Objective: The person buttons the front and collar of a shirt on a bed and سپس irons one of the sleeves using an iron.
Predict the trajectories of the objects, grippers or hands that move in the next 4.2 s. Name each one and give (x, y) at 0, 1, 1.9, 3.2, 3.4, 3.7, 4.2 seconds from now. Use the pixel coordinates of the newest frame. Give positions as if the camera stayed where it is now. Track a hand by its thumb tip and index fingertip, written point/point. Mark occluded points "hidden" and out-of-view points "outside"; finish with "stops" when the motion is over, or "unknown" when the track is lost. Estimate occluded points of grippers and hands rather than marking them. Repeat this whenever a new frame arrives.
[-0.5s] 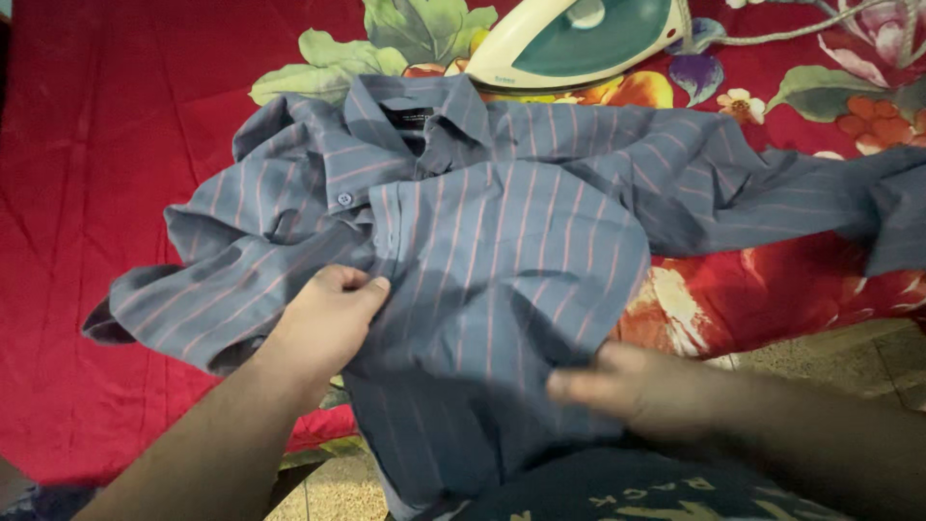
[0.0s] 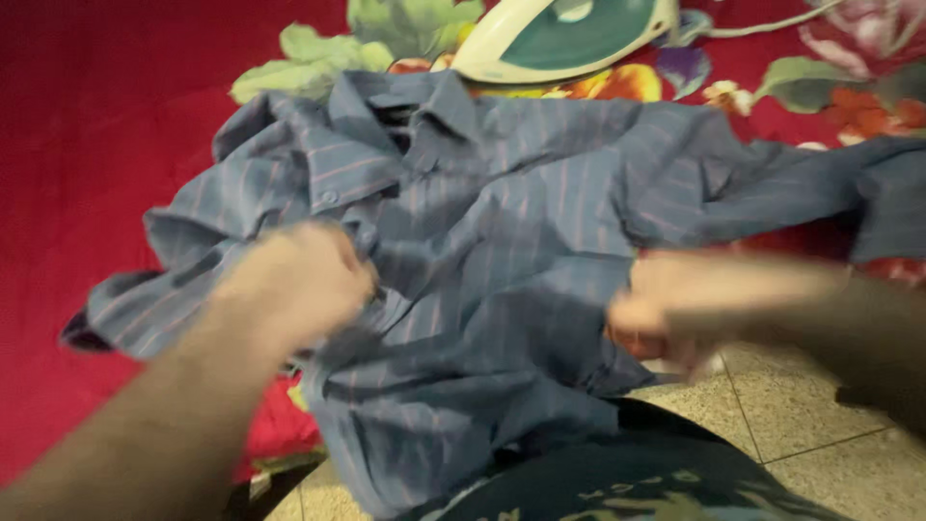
blue striped shirt: (456, 275) (464, 284) (459, 259) (450, 162) (451, 178) (448, 190) (436, 206)
white and teal iron: (572, 32) (572, 32) outside outside stops
left hand: (353, 277)/(338, 287) (477, 56)/outside (543, 8)/outside outside (296, 54)/outside (369, 176)/(334, 138) (422, 358)/(400, 360)
right hand: (612, 329)/(631, 348) (576, 220)/(545, 173) (596, 133)/(580, 90) outside outside (540, 223)/(521, 155) (577, 317)/(595, 325)

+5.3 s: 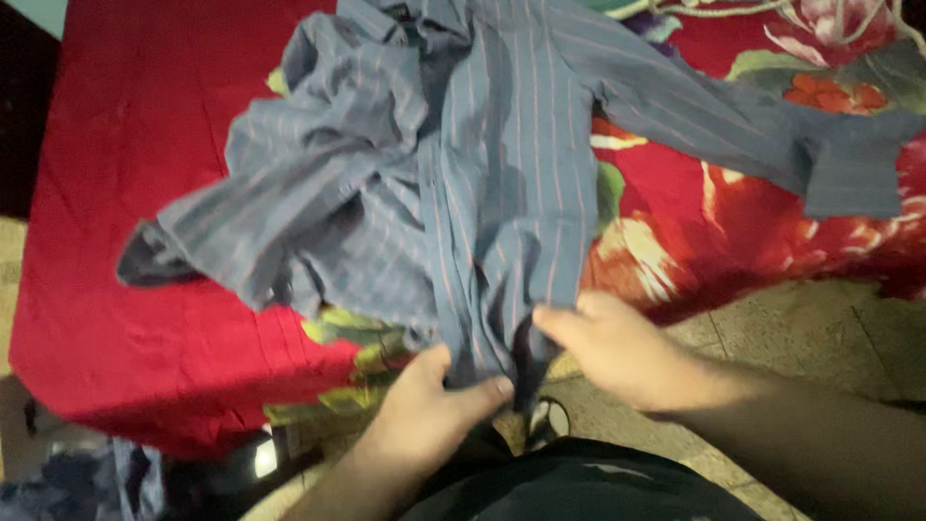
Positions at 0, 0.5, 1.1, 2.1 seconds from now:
blue striped shirt: (449, 174) (467, 233) (470, 232) (443, 225)
left hand: (503, 379)/(494, 359) (404, 358)/(385, 350) (340, 412)/(333, 390) (263, 463)/(276, 447)
right hand: (538, 313)/(532, 335) (576, 406)/(559, 402) (628, 419)/(613, 405) (508, 428)/(473, 365)

